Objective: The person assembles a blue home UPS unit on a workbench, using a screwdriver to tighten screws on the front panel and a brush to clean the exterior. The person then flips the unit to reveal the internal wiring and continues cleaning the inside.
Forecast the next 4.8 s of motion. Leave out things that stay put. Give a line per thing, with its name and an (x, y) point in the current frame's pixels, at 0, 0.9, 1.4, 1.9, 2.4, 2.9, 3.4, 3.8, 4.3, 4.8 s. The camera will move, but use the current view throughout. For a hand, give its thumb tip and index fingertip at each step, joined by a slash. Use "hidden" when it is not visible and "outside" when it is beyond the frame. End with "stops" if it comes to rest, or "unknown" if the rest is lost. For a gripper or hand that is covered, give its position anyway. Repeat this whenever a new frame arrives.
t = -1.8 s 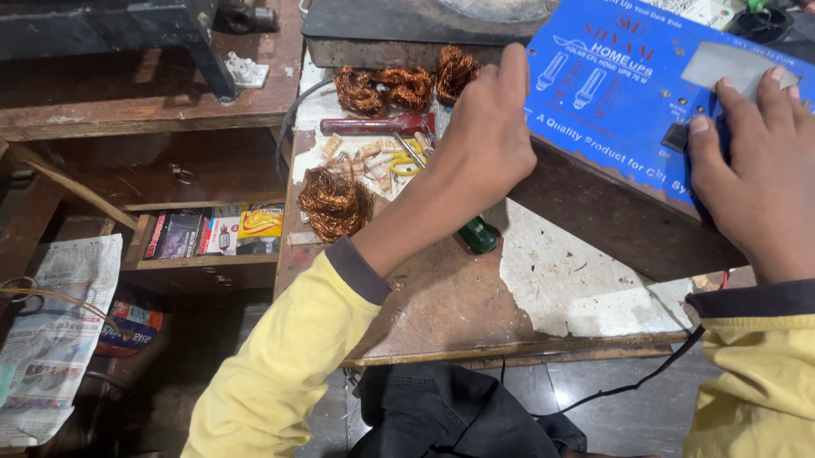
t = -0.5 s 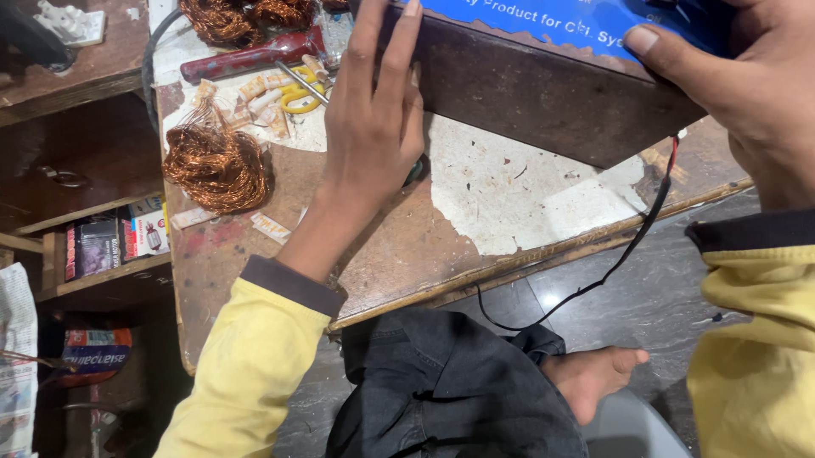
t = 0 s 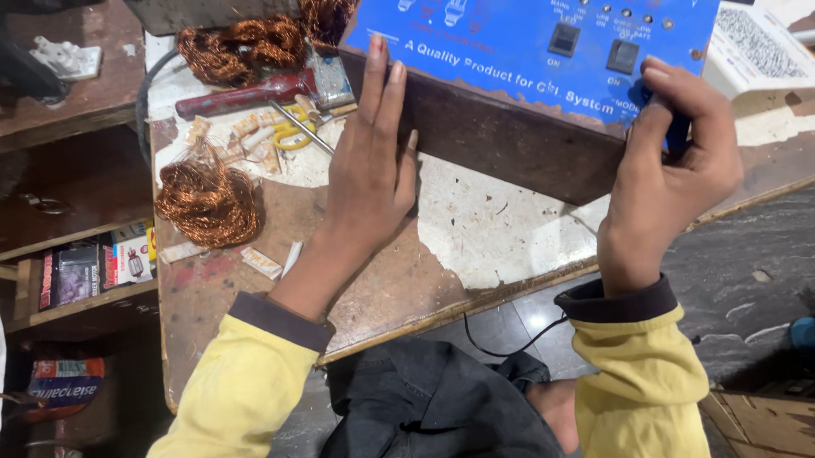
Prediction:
blue home UPS unit: (528, 76) (532, 27) (528, 21) stops
large copper wire bundle: (209, 204) (209, 204) (209, 204) (207, 168) (205, 115) (201, 29) outside outside outside outside
left hand: (407, 137)/(392, 78) (424, 141)/(404, 81) (353, 196)/(346, 137) (255, 171)/(179, 105) (242, 148)/(157, 113) (167, 4)/outside outside outside outside outside
right hand: (660, 104)/(654, 81) (656, 98)/(713, 49) (648, 107)/(636, 63) (632, 128)/(643, 93) (612, 114)/(641, 87) (579, 82)/(601, 46) outside (439, 21)/outside (434, 73)/outside (443, 61)/outside

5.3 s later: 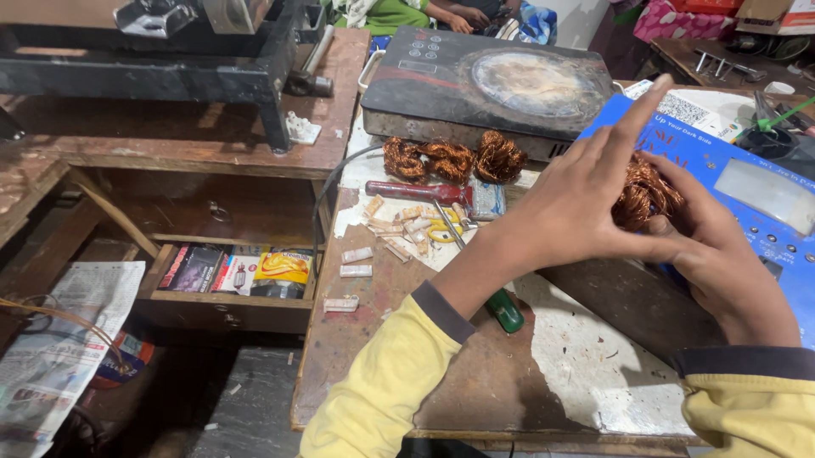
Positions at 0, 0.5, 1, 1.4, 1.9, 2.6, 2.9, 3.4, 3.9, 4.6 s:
blue home UPS unit: (707, 223) (707, 223) (707, 223) (707, 223) (707, 223) (707, 223) (707, 223) (707, 223) (707, 235) (720, 246)
large copper wire bundle: (643, 193) (633, 195) (460, 84) (473, 149) (513, 153) stops
green-handled screwdriver: (492, 295) (492, 295) (492, 295) (492, 295) (492, 295) (492, 295) (499, 280) (502, 277) (575, 122) (588, 131)
left hand: (678, 261)/(645, 87) (635, 237)/(645, 91) (520, 100)/(434, 36) (517, 170)/(469, 96) (511, 129)/(454, 72) (541, 231)/(573, 168) (526, 369)/(557, 355) (517, 331)/(562, 315) (601, 127)/(647, 68) (615, 101)/(650, 42)
right hand: (643, 220)/(641, 162) (641, 216)/(654, 155) (618, 210)/(613, 167) (614, 210)/(600, 182) (603, 207)/(616, 168) (669, 225)/(661, 200) (658, 233)/(657, 207) (657, 232)/(653, 203) (610, 209)/(644, 170) (594, 259)/(573, 200)

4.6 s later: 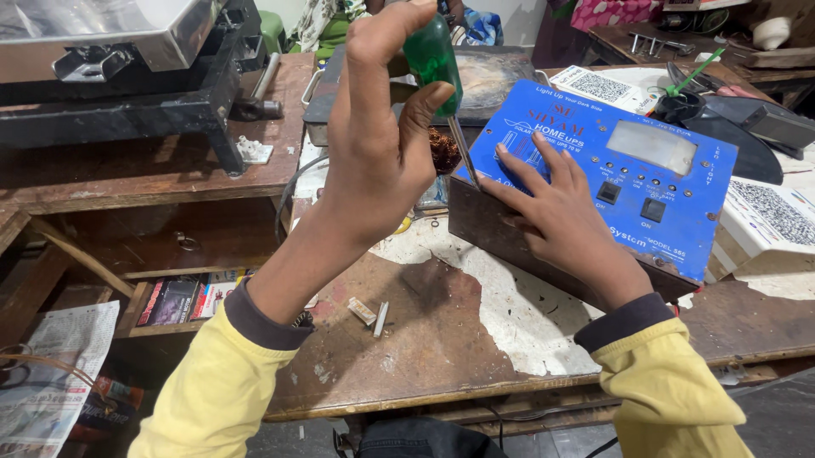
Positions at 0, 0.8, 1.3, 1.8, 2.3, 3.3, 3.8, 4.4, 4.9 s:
green-handled screwdriver: (448, 108) (457, 87) (487, 82) (463, 76) (488, 82) (486, 77) (474, 76) (539, 102) (497, 75)
left hand: (442, 79)/(420, 32) (459, 58)/outside (487, 64)/(509, 43) (479, 71)/(468, 22) (474, 59)/(509, 27) (469, 58)/(514, 32) (492, 76)/(496, 62) (562, 115)/(600, 45) (515, 50)/(541, 2)
right hand: (511, 223)/(480, 173) (507, 220)/(485, 173) (508, 219)/(489, 173) (483, 213)/(481, 153) (483, 224)/(464, 146) (471, 209)/(464, 155) (469, 210)/(465, 156) (466, 211)/(461, 132) (470, 211)/(463, 156)

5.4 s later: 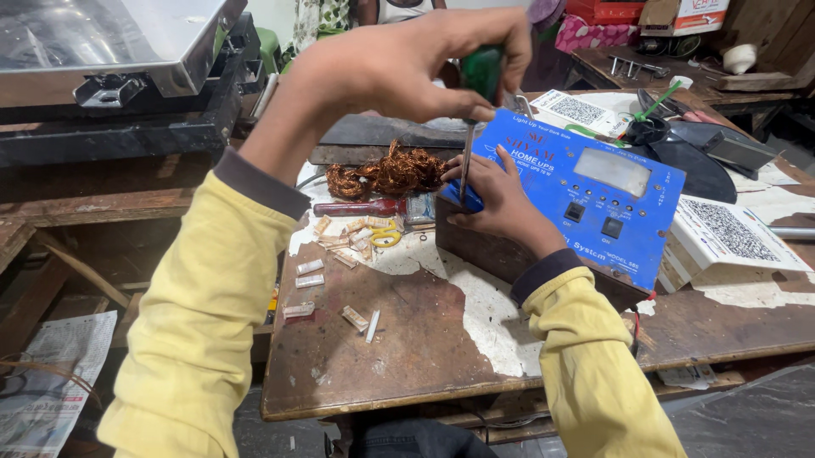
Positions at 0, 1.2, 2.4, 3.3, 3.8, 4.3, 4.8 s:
green-handled screwdriver: (474, 114) (483, 103) hidden (450, 91) (482, 68) (472, 125) (432, 71)
left hand: (482, 113)/(505, 72) (510, 105)/(524, 60) unknown
right hand: (454, 224)/(447, 179) (458, 223)/(440, 186) (456, 223)/(439, 185) (451, 224)/(442, 182) (451, 223)/(439, 176) (449, 219)/(432, 185) (452, 212)/(476, 145)

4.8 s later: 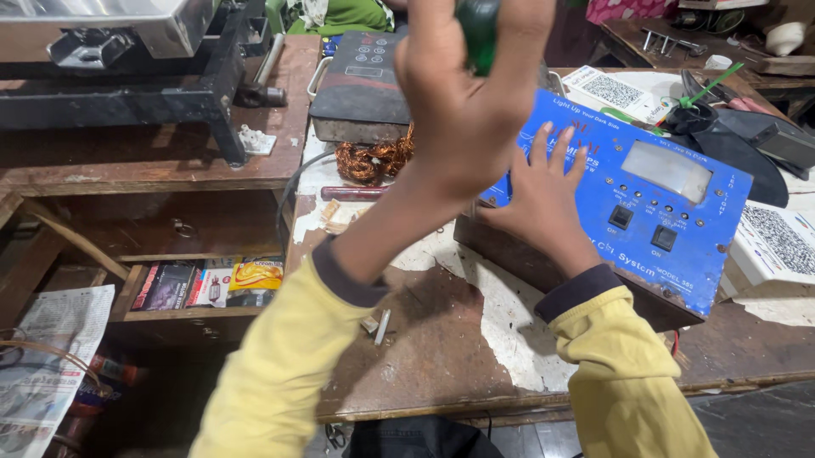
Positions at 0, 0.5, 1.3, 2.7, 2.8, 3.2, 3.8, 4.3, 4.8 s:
green-handled screwdriver: (479, 45) (439, 285) (483, 316) stops
red-handled paintbrush: (369, 193) (369, 193) (369, 193) (419, 140) (424, 139) (429, 136) (444, 106) (389, 74) (410, 68)
left hand: (543, 35)/(521, 22) (495, 397)/(515, 370) (349, 211)/(338, 176) (383, 71)/(359, 36) (396, 74)/(371, 37) (454, 146)/(424, 134) (464, 113)/(446, 91) (377, 45)/(356, 49) (372, 49)/(381, 59)
right hand: (476, 207)/(509, 132) (532, 193)/(516, 175) (563, 170)/(583, 152) (560, 172)/(584, 155) (573, 174)/(601, 161) (574, 185)/(614, 150) (588, 194)/(605, 159) stops

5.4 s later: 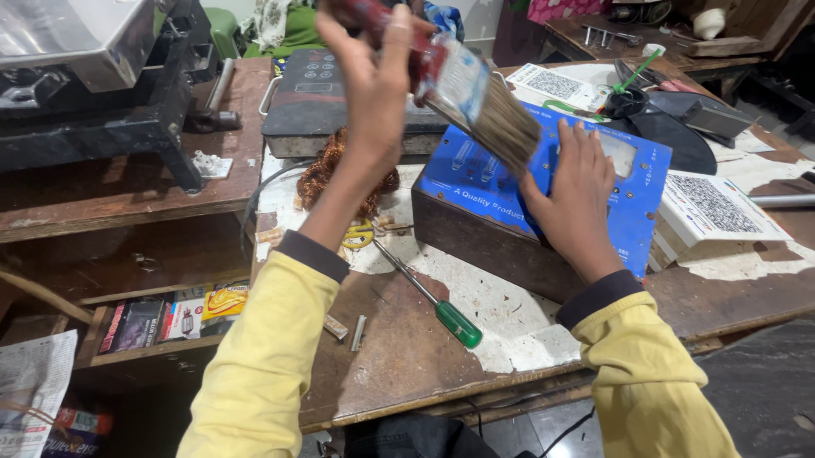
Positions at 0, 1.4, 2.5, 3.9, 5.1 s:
red-handled paintbrush: (430, 61) (592, 152) (496, 248) (484, 145) (485, 353)
left hand: (404, 26)/outside (605, 156)/(600, 132) (514, 252)/(519, 181) (508, 69)/(470, 26) (496, 332)/(504, 335)
right hand: (528, 177)/(560, 129) (613, 180)/(642, 166) (618, 178)/(608, 159) (614, 189)/(620, 160) (615, 184)/(622, 157)

